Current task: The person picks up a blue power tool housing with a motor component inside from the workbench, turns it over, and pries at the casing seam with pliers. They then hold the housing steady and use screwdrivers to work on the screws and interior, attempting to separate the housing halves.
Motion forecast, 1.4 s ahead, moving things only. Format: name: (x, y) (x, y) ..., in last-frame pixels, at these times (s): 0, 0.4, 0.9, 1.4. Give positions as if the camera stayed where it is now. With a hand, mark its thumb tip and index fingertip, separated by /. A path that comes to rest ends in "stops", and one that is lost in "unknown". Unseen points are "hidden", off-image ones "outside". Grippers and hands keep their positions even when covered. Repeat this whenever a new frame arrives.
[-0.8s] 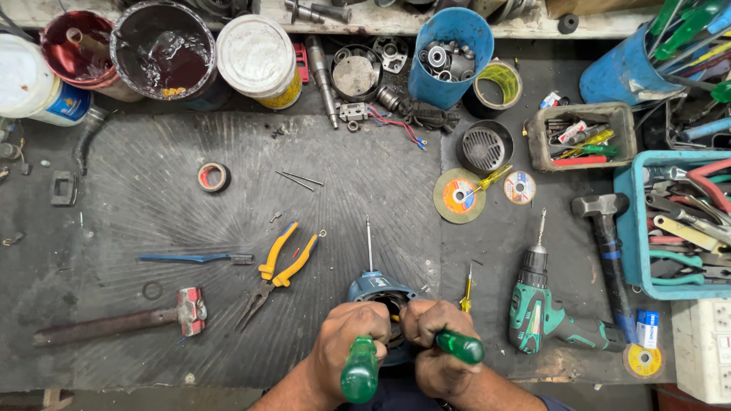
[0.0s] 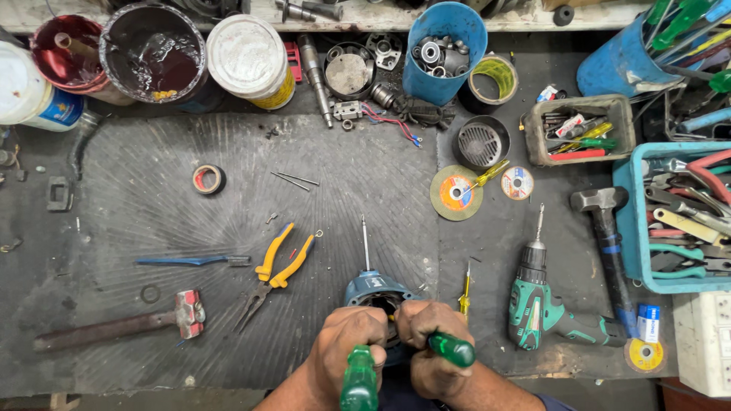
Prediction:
green-handled screwdriver: (360, 377) (362, 375) (373, 342) (360, 327)
green-handled screwdriver: (449, 347) (447, 347) (446, 340) (448, 328)
left hand: (389, 346)/(373, 346) (396, 336)/(377, 339) (394, 316)/(382, 321) (391, 320)/(376, 314)
right hand: (470, 372)/(421, 340) (466, 373)/(420, 341) (457, 363)/(421, 337) (461, 354)/(421, 327)

